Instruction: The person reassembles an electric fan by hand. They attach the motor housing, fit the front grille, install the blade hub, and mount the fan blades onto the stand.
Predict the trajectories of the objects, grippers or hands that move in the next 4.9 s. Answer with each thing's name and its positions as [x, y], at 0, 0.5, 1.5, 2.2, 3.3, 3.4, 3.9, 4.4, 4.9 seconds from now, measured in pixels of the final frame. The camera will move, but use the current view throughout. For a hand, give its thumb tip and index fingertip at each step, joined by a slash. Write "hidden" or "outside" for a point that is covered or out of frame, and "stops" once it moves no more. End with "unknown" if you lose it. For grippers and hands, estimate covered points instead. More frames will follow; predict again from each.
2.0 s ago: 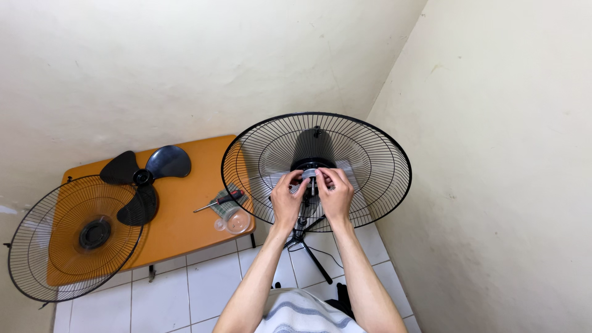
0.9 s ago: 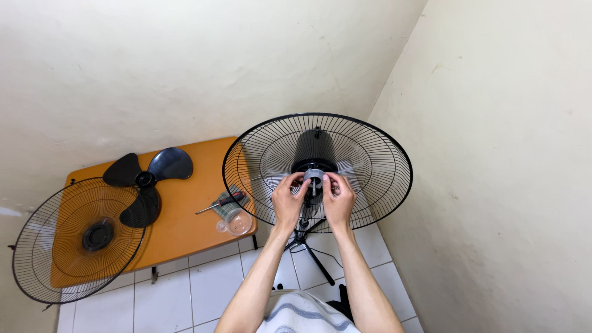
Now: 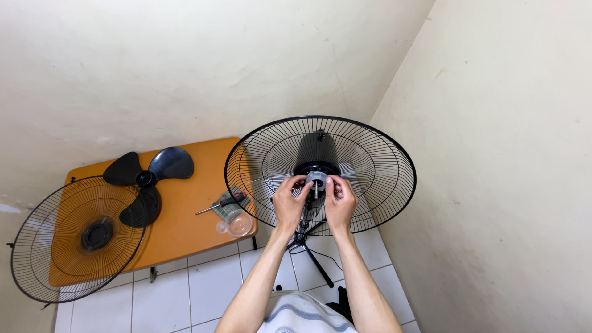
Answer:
right hand: [329, 180]/[330, 178] [329, 188]/[328, 187] [332, 186]/[334, 179] [327, 190]/[328, 187] [330, 186]/[331, 183] [330, 185]/[332, 178] [326, 190]/[326, 186] [321, 178]/[328, 187] [331, 181]/[318, 190]

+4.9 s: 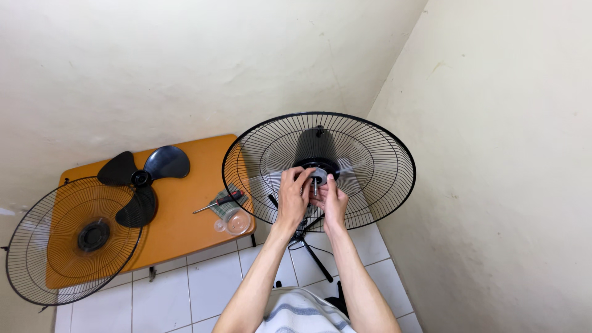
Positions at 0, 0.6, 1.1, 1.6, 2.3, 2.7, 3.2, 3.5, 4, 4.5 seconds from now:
left hand: [310, 181]/[313, 168] [301, 176]/[310, 192] [305, 175]/[310, 193] [318, 178]/[309, 191] [301, 178]/[324, 191] [303, 177]/[315, 194] [316, 172]/[316, 191] [307, 175]/[313, 190] stops
right hand: [332, 176]/[319, 186] [316, 171]/[331, 184] [323, 171]/[335, 192] [336, 180]/[327, 191] [312, 171]/[332, 177] [319, 172]/[333, 186] [337, 173]/[331, 186] [333, 172]/[328, 189] [329, 173]/[322, 191] [331, 174]/[317, 191]

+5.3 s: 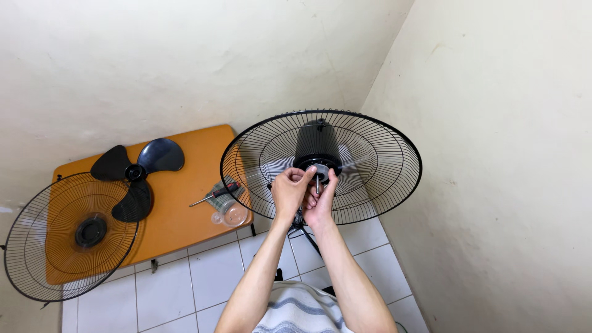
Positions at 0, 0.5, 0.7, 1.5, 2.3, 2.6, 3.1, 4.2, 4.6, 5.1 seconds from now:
left hand: [312, 170]/[304, 178] [254, 149]/[233, 136] [250, 135]/[242, 124] [247, 134]/[243, 131] [314, 183]/[295, 170] [318, 184]/[298, 173] [320, 188]/[302, 173] [325, 190]/[311, 172] [325, 189]/[309, 171] [324, 183]/[308, 167]
right hand: [335, 170]/[320, 191] [392, 150]/[417, 147] [388, 135]/[422, 121] [396, 139]/[400, 146] [321, 172]/[312, 188] [324, 172]/[313, 186] [325, 170]/[309, 184] [330, 169]/[326, 189] [319, 167]/[324, 189] [324, 162]/[320, 179]

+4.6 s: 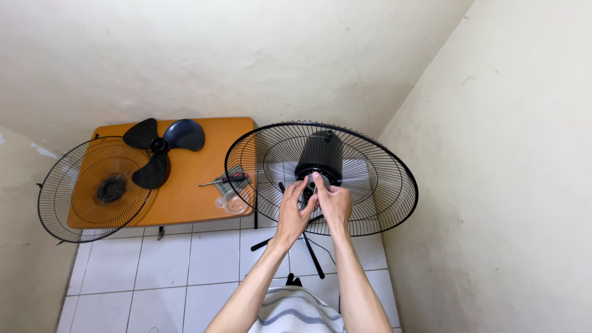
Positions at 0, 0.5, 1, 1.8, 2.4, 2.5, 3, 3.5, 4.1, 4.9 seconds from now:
grey plastic lock nut: [317, 181] [316, 179] [316, 180] [290, 174] stops
black three-blade fan propeller: [159, 146] [159, 146] [159, 146] [159, 146] [159, 146] [159, 146] [159, 146] [166, 145] [186, 121] [143, 169]
left hand: [317, 198]/[306, 177] [318, 193]/[306, 174] [316, 195]/[306, 174] [237, 207]/[232, 196] [168, 193]/[162, 183] [162, 190]/[155, 180] [161, 184]/[147, 173] [167, 183]/[155, 176] [161, 178]/[145, 167] [130, 144]/[100, 130]
right hand: [316, 176]/[318, 199] [322, 172]/[316, 188] [328, 177]/[316, 192] [254, 214]/[257, 209] [180, 193]/[185, 178] [176, 189]/[182, 174] [167, 175]/[176, 163] [177, 174]/[182, 175] [205, 155]/[210, 152] [196, 182]/[193, 173]

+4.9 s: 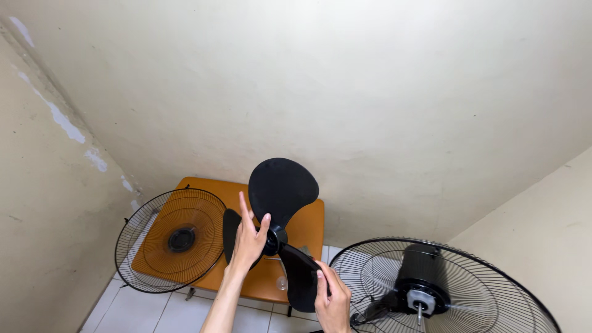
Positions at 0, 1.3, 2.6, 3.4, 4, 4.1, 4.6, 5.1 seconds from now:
black three-blade fan propeller: [272, 240] [373, 313] [401, 332] outside [392, 327] [391, 326] stops
left hand: [268, 213]/[244, 191] [359, 304]/[353, 249] [375, 326]/[367, 306] [366, 326]/[366, 303] [358, 325]/[359, 318] [356, 326]/[356, 317] [358, 329]/[356, 323] [355, 325]/[352, 317]
right hand: [319, 271]/[318, 259] outside outside outside outside outside outside outside

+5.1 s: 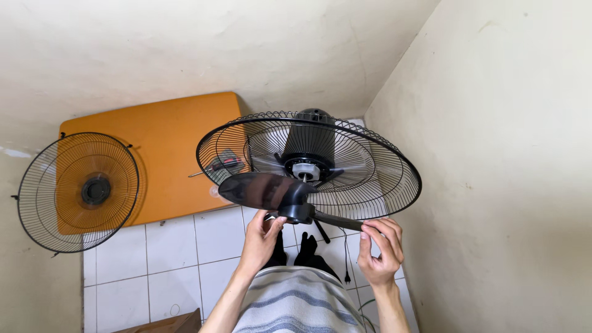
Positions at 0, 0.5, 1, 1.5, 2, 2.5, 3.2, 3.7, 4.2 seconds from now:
left hand: [283, 219]/[281, 213] [280, 215]/[277, 198] [282, 217]/[278, 198] [280, 214]/[275, 196] [279, 211]/[275, 198] [277, 212]/[272, 197] [272, 207]/[267, 194] [273, 210]/[271, 202] [276, 211]/[274, 203]
right hand: [363, 229]/[366, 226] [359, 232]/[361, 229] [363, 232]/[365, 229] [361, 231]/[363, 227] [358, 230]/[360, 225] [355, 233]/[355, 227] [344, 247]/[346, 241] [352, 243]/[353, 237] [355, 241]/[357, 236]

